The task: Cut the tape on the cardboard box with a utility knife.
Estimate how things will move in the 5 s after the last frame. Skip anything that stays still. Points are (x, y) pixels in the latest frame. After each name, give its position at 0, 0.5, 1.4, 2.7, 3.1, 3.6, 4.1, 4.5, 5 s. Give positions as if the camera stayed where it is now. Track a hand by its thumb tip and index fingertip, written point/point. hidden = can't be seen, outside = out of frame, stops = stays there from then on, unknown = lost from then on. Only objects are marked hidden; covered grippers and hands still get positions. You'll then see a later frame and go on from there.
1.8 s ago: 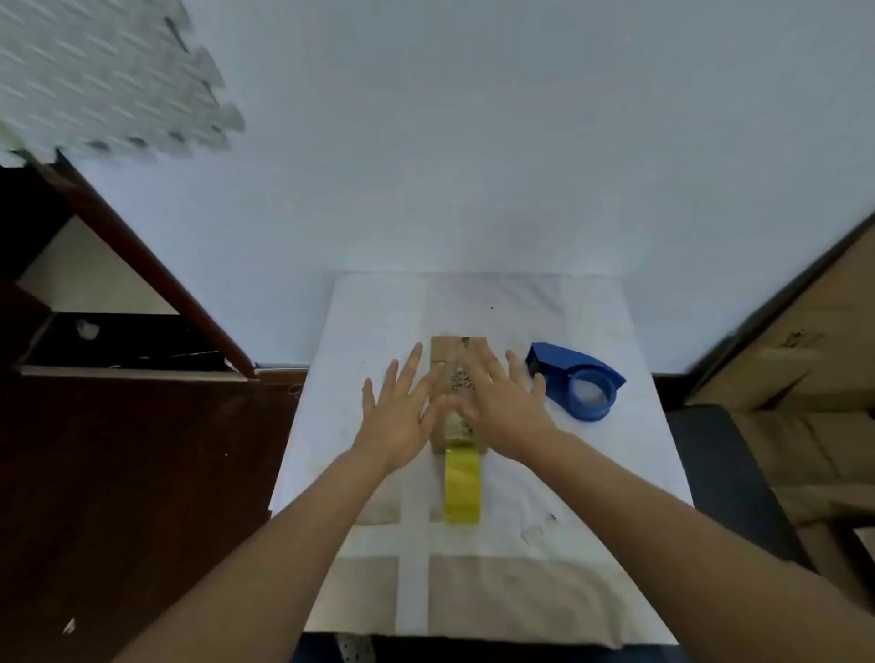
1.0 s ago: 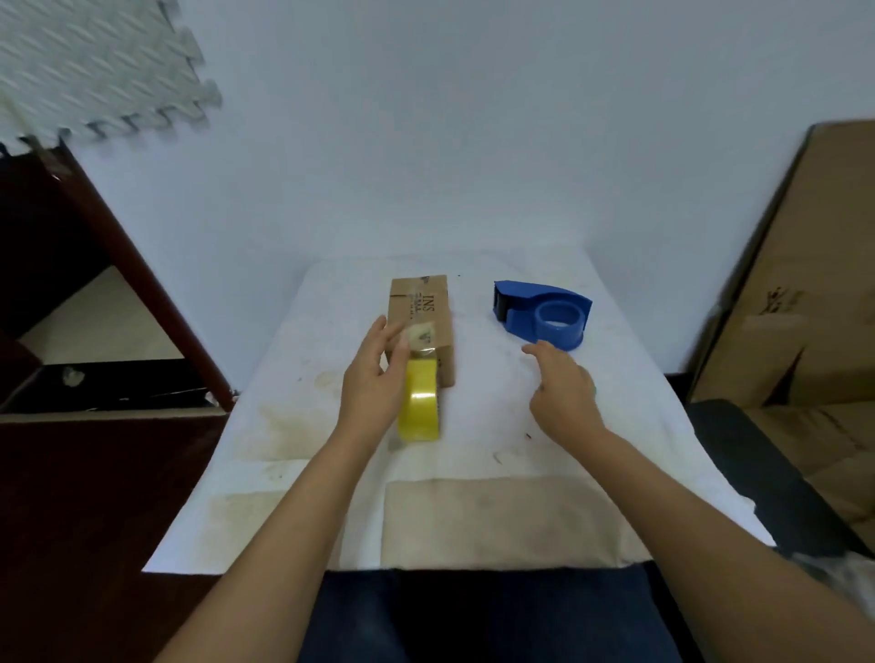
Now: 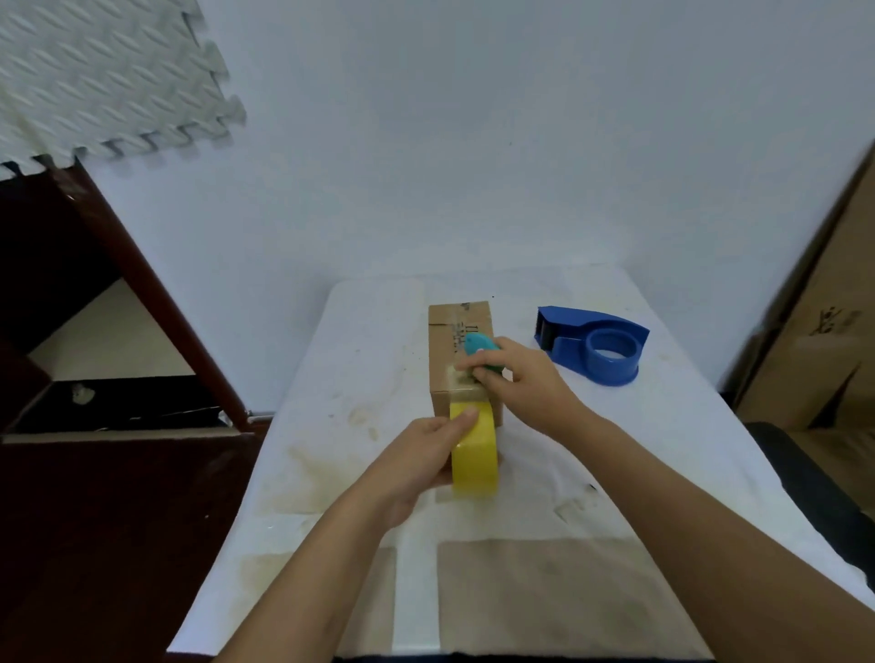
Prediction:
yellow tape roll: (473, 447) (479, 457) (483, 480) (465, 463) (465, 463) (465, 463) (464, 465) (468, 469) (468, 487)
small teal utility knife: (481, 347) (483, 348) (493, 341) (522, 338) (535, 377) (525, 366) (479, 372) stops
left hand: (474, 407)/(494, 433) (485, 410)/(494, 444) (493, 422)/(503, 460) (466, 399)/(464, 386) (464, 396)/(463, 384) (430, 394)/(435, 418) (470, 417)/(485, 422) (480, 407)/(484, 417) (485, 426)/(486, 426)
right hand: (479, 367)/(460, 369) (481, 371)/(463, 374) (464, 387)/(477, 376) (521, 356)/(496, 338) (533, 371)/(532, 359) (523, 365)/(522, 358) (470, 369)/(472, 376) stops

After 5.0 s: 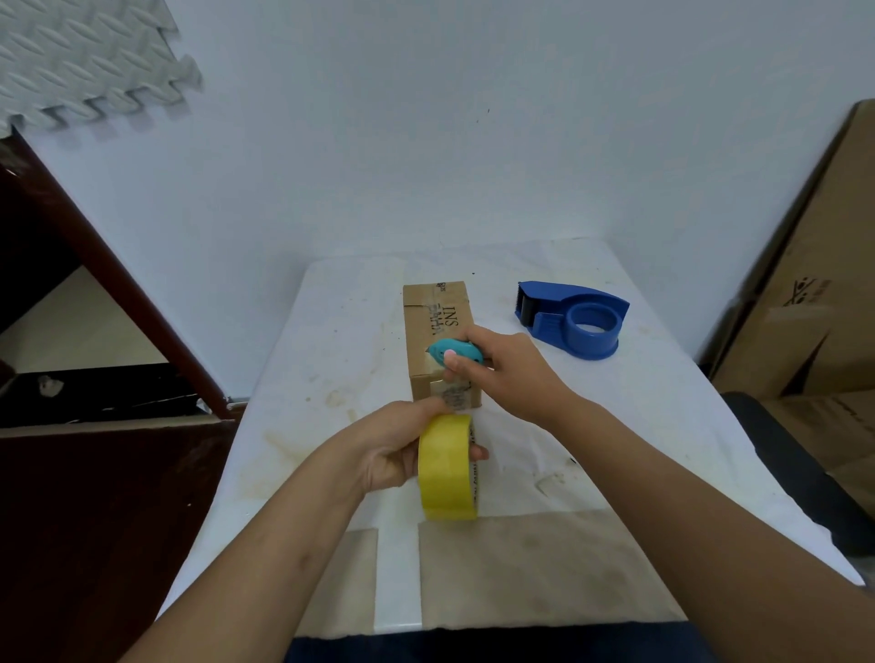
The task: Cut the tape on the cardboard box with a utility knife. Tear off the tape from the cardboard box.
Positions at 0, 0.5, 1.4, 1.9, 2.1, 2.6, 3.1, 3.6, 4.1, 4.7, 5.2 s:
yellow tape roll: (448, 466) (454, 465) (456, 465) (447, 460) (445, 465) (448, 465) (505, 439) (523, 431) (590, 436) (675, 409) (656, 409)
small teal utility knife: (455, 353) (460, 367) (446, 385) (461, 371) (459, 365) (510, 345) (542, 374) (565, 374) (600, 369) (589, 368) (509, 310)
left hand: (464, 404)/(466, 405) (452, 402)/(469, 411) (458, 402)/(466, 406) (442, 404)/(462, 411) (443, 406)/(463, 417) (453, 411)/(450, 412) (490, 398)/(491, 397) (521, 379)/(525, 386) (569, 378)/(576, 388) (462, 346)/(489, 333) (425, 365)/(446, 353)
right hand: (446, 350)/(446, 353) (449, 368)/(449, 364) (440, 382)/(434, 374) (458, 378)/(467, 376) (452, 367)/(463, 369) (488, 353)/(490, 345) (506, 394)/(524, 361) (527, 393)/(549, 358) (582, 379)/(592, 359) (583, 371)/(585, 362) (505, 312)/(489, 306)

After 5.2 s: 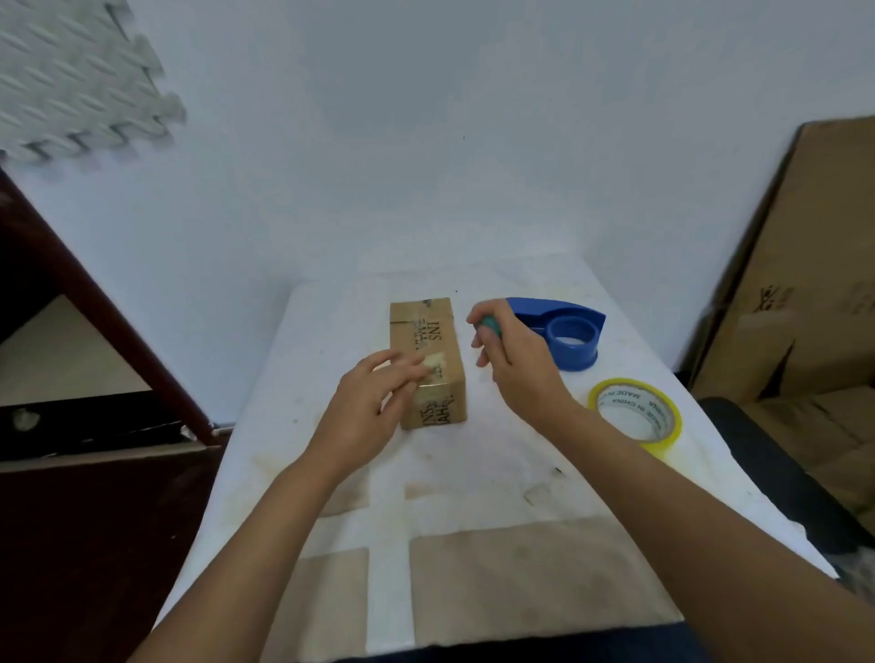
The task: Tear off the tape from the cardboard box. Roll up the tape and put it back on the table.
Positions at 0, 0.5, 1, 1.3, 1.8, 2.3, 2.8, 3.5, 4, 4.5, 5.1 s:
yellow tape roll: (634, 417) (634, 417) (634, 417) (634, 417) (634, 417) (634, 417) (634, 417) (634, 417) (620, 423) (635, 417) (538, 453)
small teal utility knife: (489, 325) (461, 333) (464, 333) (464, 335) (463, 340) (466, 345) (457, 338) (536, 329) (647, 381) (626, 390) (574, 390)
left hand: (410, 382)/(430, 369) (415, 391)/(435, 376) (415, 388)/(433, 375) (426, 388)/(433, 379) (426, 387)/(433, 378) (440, 399)/(430, 377) (431, 419)/(431, 376) (441, 380)/(435, 340) (558, 421)/(576, 372) (579, 405)/(580, 403) (538, 389)/(537, 395)
right hand: (486, 327)/(470, 322) (430, 371)/(435, 367) (437, 386)/(439, 366) (436, 387)/(440, 367) (436, 393)/(444, 372) (450, 407)/(443, 371) (429, 397)/(442, 368) (515, 340)/(497, 338) (616, 399)/(607, 383) (597, 428)/(588, 382) (527, 415)/(525, 386)

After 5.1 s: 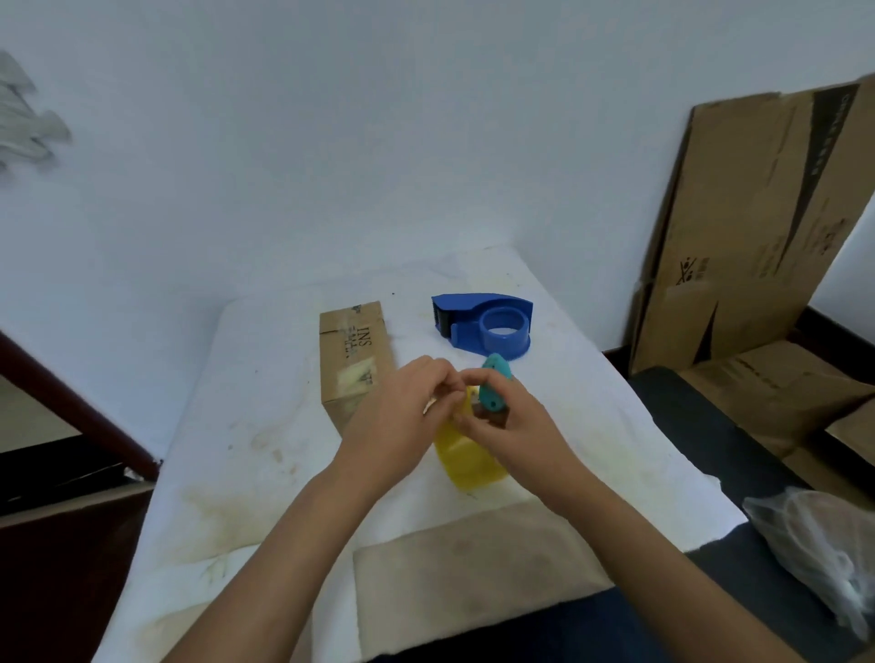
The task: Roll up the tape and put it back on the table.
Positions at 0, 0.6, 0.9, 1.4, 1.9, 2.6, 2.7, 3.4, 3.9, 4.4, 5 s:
yellow tape roll: (469, 447) (459, 447) (459, 444) (459, 444) (460, 443) (464, 444) (465, 445) (467, 457) (541, 392) (529, 399) (529, 399)
small teal utility knife: (495, 381) (502, 387) (500, 384) (496, 382) (499, 387) (498, 377) (498, 378) (496, 396) (510, 360) (557, 348) (520, 396)
left hand: (462, 384)/(462, 390) (467, 394)/(478, 382) (445, 398)/(445, 368) (441, 390)/(432, 393) (443, 396)/(450, 384) (446, 394)/(451, 393) (446, 394)/(452, 396) (441, 398)/(448, 405) (427, 380)/(450, 387) (432, 399)/(453, 405) (427, 410)/(448, 415)
right hand: (453, 411)/(449, 383) (460, 404)/(459, 396) (460, 402)/(462, 398) (464, 391)/(465, 386) (466, 385)/(468, 376) (463, 397)/(463, 399) (463, 398)/(463, 401) (454, 399)/(466, 382) (521, 410)/(488, 383) (561, 363)/(530, 325) (524, 373)/(516, 373)

